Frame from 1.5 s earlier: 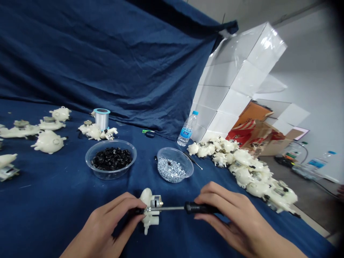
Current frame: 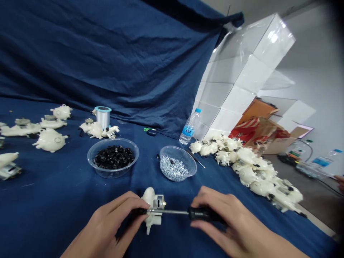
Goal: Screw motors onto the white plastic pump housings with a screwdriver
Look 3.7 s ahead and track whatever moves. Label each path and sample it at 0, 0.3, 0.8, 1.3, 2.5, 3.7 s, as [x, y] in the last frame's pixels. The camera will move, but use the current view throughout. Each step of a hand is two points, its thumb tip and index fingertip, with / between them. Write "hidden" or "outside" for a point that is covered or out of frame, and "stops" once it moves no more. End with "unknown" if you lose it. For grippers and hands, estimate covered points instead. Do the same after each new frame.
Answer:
right hand: [198, 220]/[190, 207] [196, 214]/[189, 208] [202, 206]/[191, 206] [201, 213]/[190, 208] [195, 217]/[188, 207] [201, 211]/[191, 208]

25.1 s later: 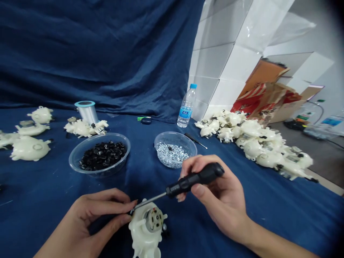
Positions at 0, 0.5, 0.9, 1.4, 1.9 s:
black-handled screwdriver: [177, 188] [183, 203] [181, 197] [177, 188] [179, 191]
left hand: [133, 212]/[141, 205] [133, 213]/[141, 205] [132, 213]/[140, 207] [132, 214]/[141, 203] [126, 214]/[132, 202]
right hand: [190, 183]/[195, 173] [197, 206]/[204, 196] [195, 202]/[200, 194] [194, 183]/[197, 173] [196, 184]/[200, 175]

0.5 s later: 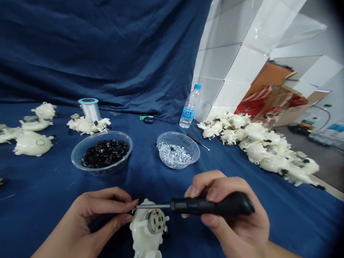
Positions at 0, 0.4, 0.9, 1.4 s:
black-handled screwdriver: [188, 206] [186, 199] [182, 190] [183, 193]
left hand: [134, 213]/[143, 205] [133, 213]/[142, 207] [133, 214]/[143, 203] [127, 213]/[134, 202]
right hand: [203, 210]/[212, 200] [201, 205]/[207, 197] [199, 186]/[203, 175] [201, 187]/[206, 177]

